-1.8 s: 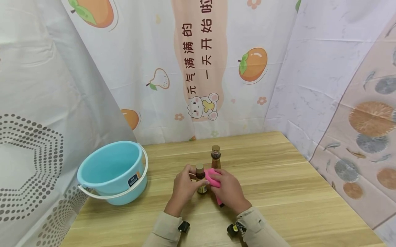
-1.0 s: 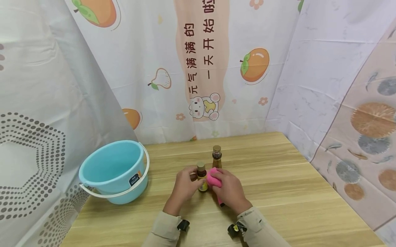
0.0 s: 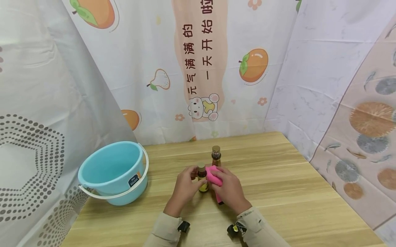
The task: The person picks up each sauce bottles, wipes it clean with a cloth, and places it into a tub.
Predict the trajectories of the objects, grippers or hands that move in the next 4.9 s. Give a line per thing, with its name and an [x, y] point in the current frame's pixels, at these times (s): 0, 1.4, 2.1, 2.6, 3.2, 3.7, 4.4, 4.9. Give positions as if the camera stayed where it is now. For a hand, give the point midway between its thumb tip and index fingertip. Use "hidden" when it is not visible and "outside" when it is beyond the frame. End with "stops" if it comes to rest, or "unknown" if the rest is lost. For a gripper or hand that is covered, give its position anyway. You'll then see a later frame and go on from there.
small yellow-labeled sauce bottle: [202, 180] [203, 180] [203, 180] [203, 177] [191, 159] [168, 142] [129, 133] [125, 140]
left hand: [202, 175] [204, 176] [204, 176] [202, 172] [191, 154] [167, 134] [129, 125] [124, 134]
right hand: [209, 179] [210, 174] [211, 184] stops

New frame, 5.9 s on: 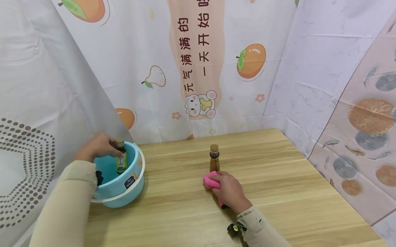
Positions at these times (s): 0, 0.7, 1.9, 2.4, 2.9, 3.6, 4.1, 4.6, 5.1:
tapered brown sauce bottle: [214, 159] [214, 159] [214, 159] [214, 159] [214, 159] [211, 164] [205, 171] stops
pink cloth: [212, 182] [212, 182] [213, 182] [231, 174] [237, 165] [227, 161] [216, 167] [216, 171] [215, 175]
left hand: [118, 154] [119, 162] [114, 158] [131, 133] [203, 141] [213, 154] [206, 162] stops
right hand: [208, 185] [208, 185] [208, 184] [227, 175] [233, 164] [224, 160] [212, 164] [211, 169] [211, 175]

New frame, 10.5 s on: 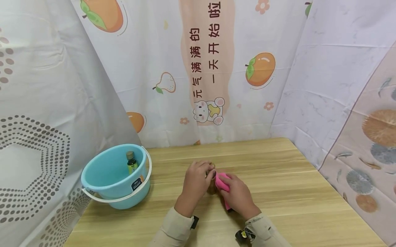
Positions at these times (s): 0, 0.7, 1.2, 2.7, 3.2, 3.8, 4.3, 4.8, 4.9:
pink cloth: [223, 185] [223, 185] [224, 177] [223, 186] [223, 180] [225, 175] [224, 175] [223, 182] [224, 182]
right hand: [218, 184] [218, 183] [219, 176] [219, 186] [219, 180] [220, 175] [218, 175] [219, 182] [219, 184]

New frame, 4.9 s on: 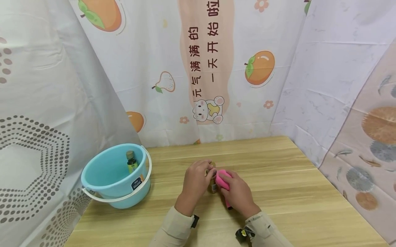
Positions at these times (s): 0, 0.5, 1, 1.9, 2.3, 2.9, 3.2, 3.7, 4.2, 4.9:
pink cloth: [223, 181] [223, 184] [223, 185] [223, 179] [224, 175] [224, 172] [225, 174] [224, 180] [223, 185] [224, 179]
right hand: [219, 183] [219, 185] [219, 187] [218, 179] [219, 175] [217, 173] [218, 173] [218, 178] [218, 185] [219, 176]

